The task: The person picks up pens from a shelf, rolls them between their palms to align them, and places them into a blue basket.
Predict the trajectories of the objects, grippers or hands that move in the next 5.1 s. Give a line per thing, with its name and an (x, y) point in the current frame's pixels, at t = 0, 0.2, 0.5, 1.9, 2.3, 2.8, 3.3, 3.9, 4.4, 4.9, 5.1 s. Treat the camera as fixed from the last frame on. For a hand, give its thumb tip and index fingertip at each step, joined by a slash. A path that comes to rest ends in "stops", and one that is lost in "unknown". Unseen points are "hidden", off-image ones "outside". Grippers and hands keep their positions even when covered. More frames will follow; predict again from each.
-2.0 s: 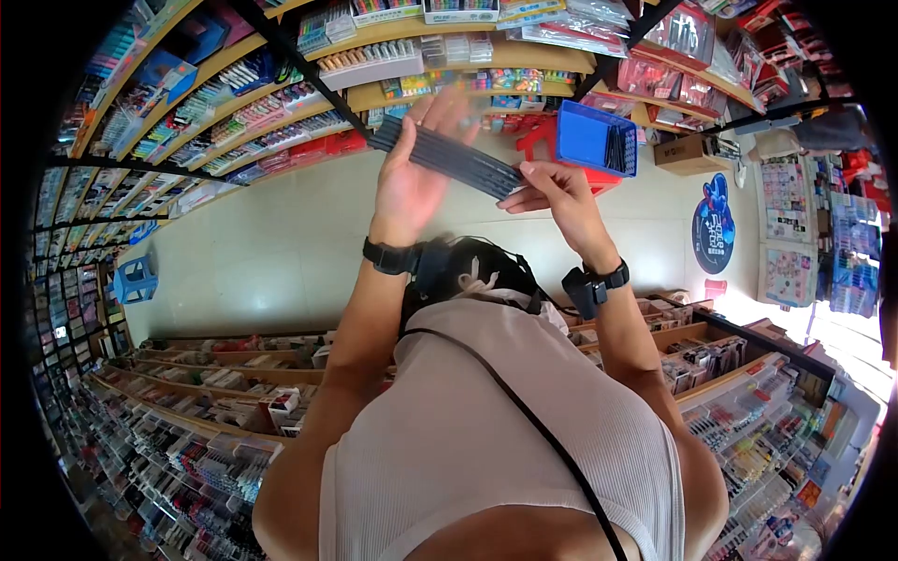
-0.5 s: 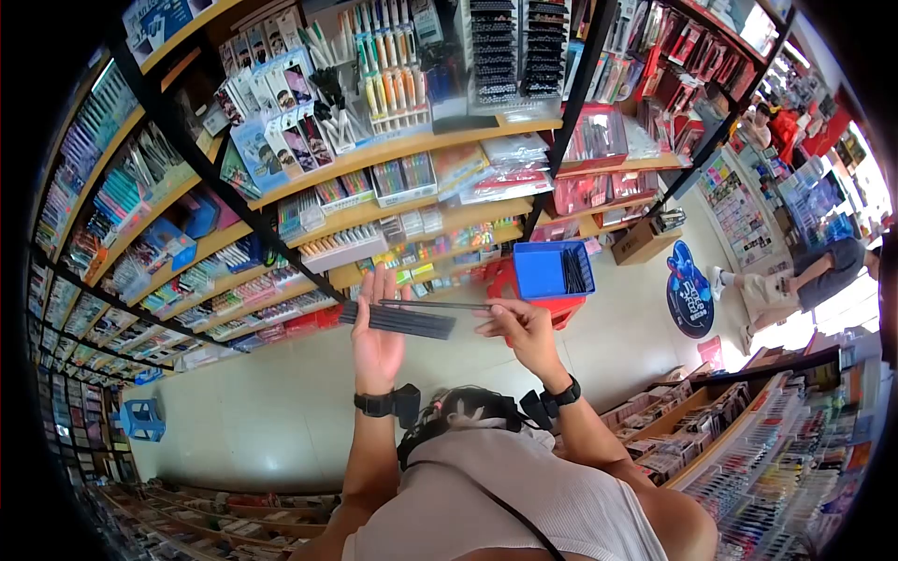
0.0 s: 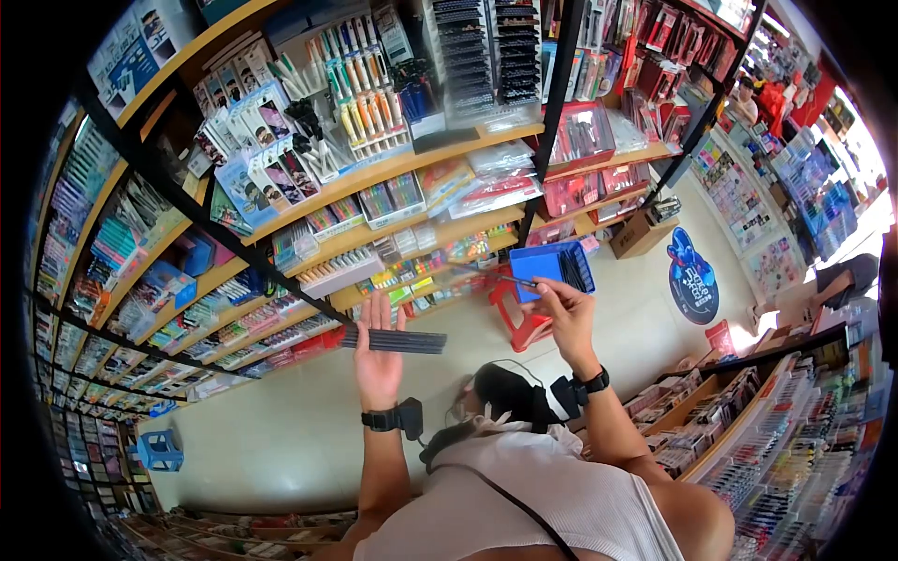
bunch of dark grey pencils: (396, 341) (391, 325) (396, 273) (407, 139) (399, 115) (420, 112) (435, 124) (438, 147) (428, 163) stops
dark grey pencil: (494, 275) (503, 222) (513, 142) hidden hidden hidden hidden hidden hidden hidden hidden
dark grey pencil: hidden hidden hidden hidden hidden (428, 117) (457, 138) (510, 139) (495, 116) (498, 77) (494, 74)
left hand: (356, 318)/(366, 294) (354, 302)/(365, 278) (364, 251)/(375, 231) (397, 122)/(424, 121) (397, 103)/(424, 101) (409, 92)/(430, 86) (422, 101)/(443, 94) (429, 123)/(450, 120) (418, 138)/(437, 137) stops
right hand: (541, 284)/(532, 277) (547, 243)/(539, 236) (547, 167)/(541, 160) (482, 63)/(483, 60) (472, 121)/(468, 131) (466, 152)/(468, 141) (501, 153)/(501, 148) (549, 151)/(549, 148) (534, 132)/(533, 129) (534, 96)/(535, 92) (529, 93)/(530, 87)

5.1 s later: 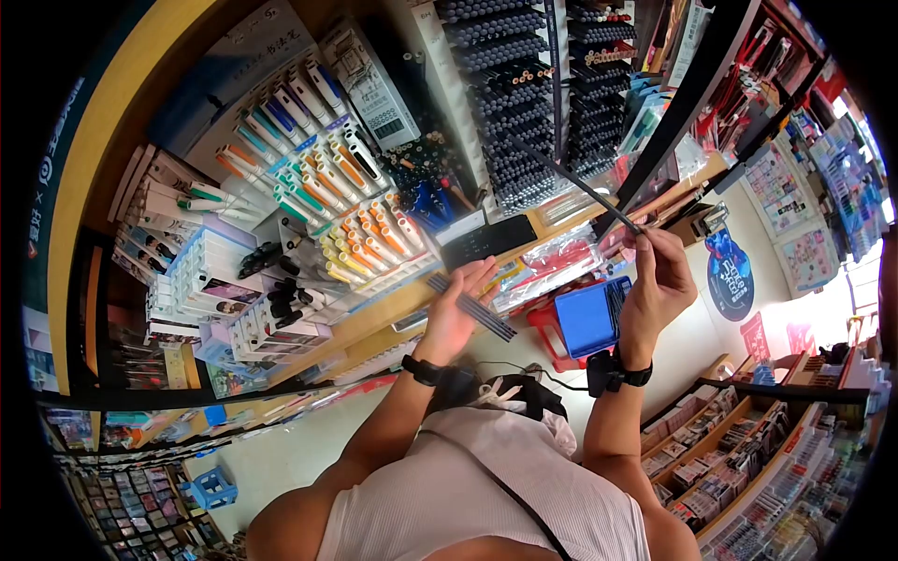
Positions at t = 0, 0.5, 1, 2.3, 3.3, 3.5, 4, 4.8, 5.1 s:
bunch of dark grey pencils: (473, 307) (471, 308) (466, 327) (428, 276) (420, 294) (422, 298) (428, 307) (432, 264) (447, 263)
dark grey pencil: (578, 182) (541, 170) (501, 136) hidden hidden hidden hidden hidden hidden
dark grey pencil: hidden hidden hidden (482, 261) (594, 186) (589, 179) (549, 142) hidden hidden
left hand: (457, 267)/(482, 260) (457, 267)/(481, 260) (452, 285)/(488, 274) (377, 232)/(404, 200) (373, 254)/(403, 227) unknown
right hand: (640, 237)/(645, 229) (584, 215)/(588, 206) (510, 151)/(503, 135) (564, 274)/(557, 265) (642, 237)/(641, 222) (633, 226)/(633, 213) (553, 144)/(557, 138) (534, 258)/(524, 245) (525, 287)/(520, 262)

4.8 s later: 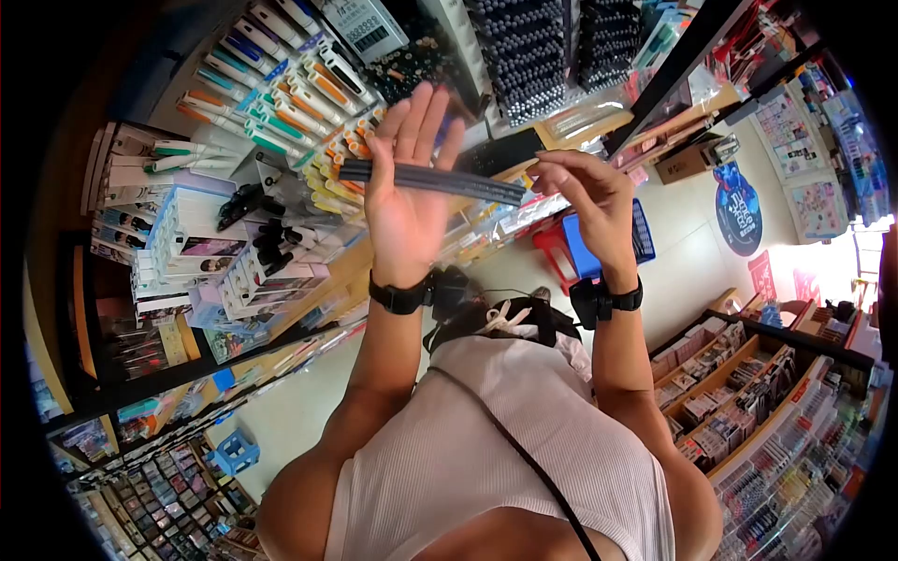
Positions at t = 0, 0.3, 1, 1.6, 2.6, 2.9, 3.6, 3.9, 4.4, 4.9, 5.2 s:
bunch of dark grey pencils: (432, 180) (450, 177) (417, 180) (388, 184) (371, 205) (375, 215) (403, 207) (416, 204) (431, 202) stops
dark grey pencil: hidden hidden (456, 181) (601, 101) (554, 71) (529, 61) hidden hidden hidden hidden hidden
dark grey pencil: hidden hidden hidden (388, 174) (372, 196) (375, 205) (400, 190) (421, 185) (443, 180) stops
left hand: (365, 137)/(402, 96) (383, 128)/(423, 90) unknown
right hand: (552, 169)/(539, 155) (542, 202)/(536, 174) (551, 208)/(551, 182) (663, 154)/(666, 143) (588, 101)/(595, 92) (537, 62)/(541, 53) (508, 192)/(493, 176) (517, 203)/(512, 189) (534, 198)/(538, 187) (538, 193)/(538, 179) (530, 205)/(522, 190)

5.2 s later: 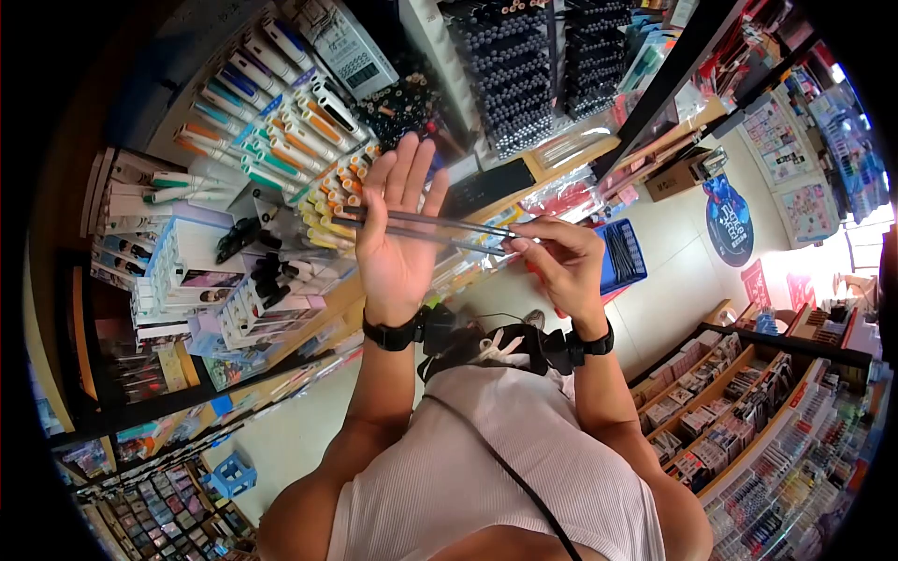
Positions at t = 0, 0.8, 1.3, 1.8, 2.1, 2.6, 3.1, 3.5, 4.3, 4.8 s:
bunch of dark grey pencils: (421, 236) (407, 243) (398, 247) (392, 257) (393, 241) (421, 235) (428, 236) (455, 204) (569, 135) (570, 78)
dark grey pencil: (432, 220) (601, 114) (559, 83) hidden hidden hidden hidden hidden hidden hidden
right hand: (519, 239)/(511, 225) (653, 167)/(657, 151) (580, 99)/(576, 83) (559, 100)/(560, 84) (494, 248)/(487, 222) (513, 246)/(509, 237) (518, 244)/(516, 234) (540, 230)/(542, 219) (628, 202)/(639, 194) (638, 155)/(650, 149)

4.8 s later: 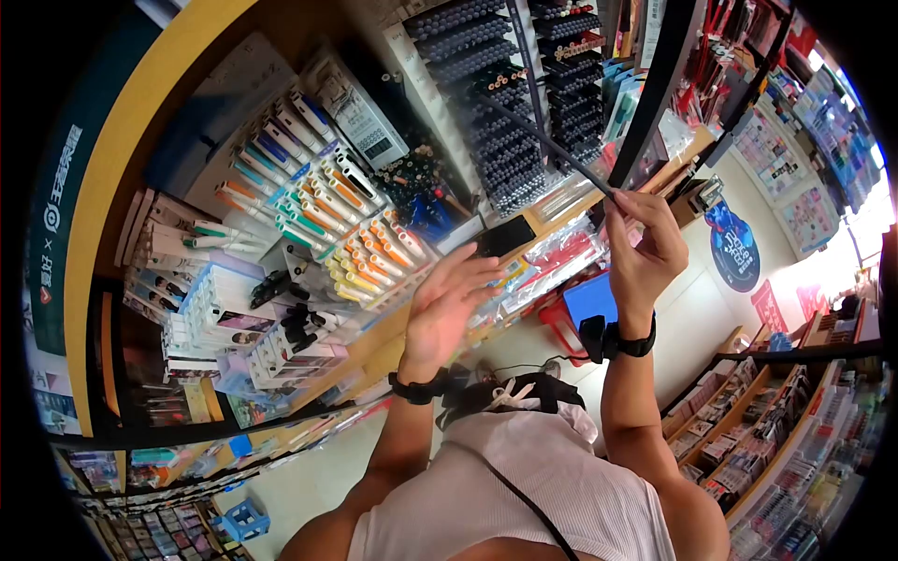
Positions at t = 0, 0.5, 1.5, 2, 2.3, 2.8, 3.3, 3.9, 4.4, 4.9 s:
bunch of dark grey pencils: (547, 142) (634, 160) (612, 150) (587, 113) (569, 116) (534, 98) hidden hidden hidden hidden
left hand: (450, 289)/(472, 242) (448, 291)/(470, 251) (507, 286)/(532, 268) (470, 289)/(500, 270) (439, 295)/(471, 273) (432, 308)/(459, 283) (420, 318)/(450, 293) (553, 307)/(574, 295) (631, 304)/(643, 296) (630, 280)/(651, 259)
right hand: (612, 201)/(620, 194) (665, 201)/(673, 195) (646, 195)/(656, 190) (628, 156)/(639, 141) (624, 162)/(627, 149) (565, 121)/(570, 108) (519, 141)/(531, 99) (587, 329)/(589, 315) (644, 348)/(647, 336) (639, 334)/(641, 314)

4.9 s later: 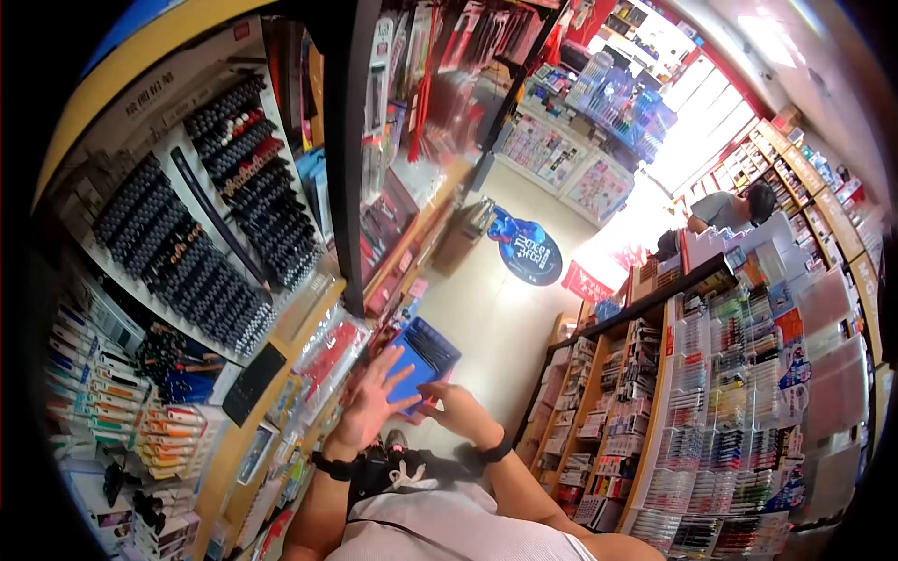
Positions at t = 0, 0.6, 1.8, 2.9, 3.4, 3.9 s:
bundle of black pencils: (429, 348) (429, 348) (429, 348) (416, 348) stops
left hand: (362, 390)/(394, 344) (378, 364)/(399, 336) (420, 353)/(416, 362) (409, 357)/(411, 359) stops
right hand: (425, 404)/(420, 385) (421, 401)/(422, 381) (431, 358)/(433, 346) (417, 360)/(429, 346) (415, 364)/(427, 353) (413, 364)/(422, 360)

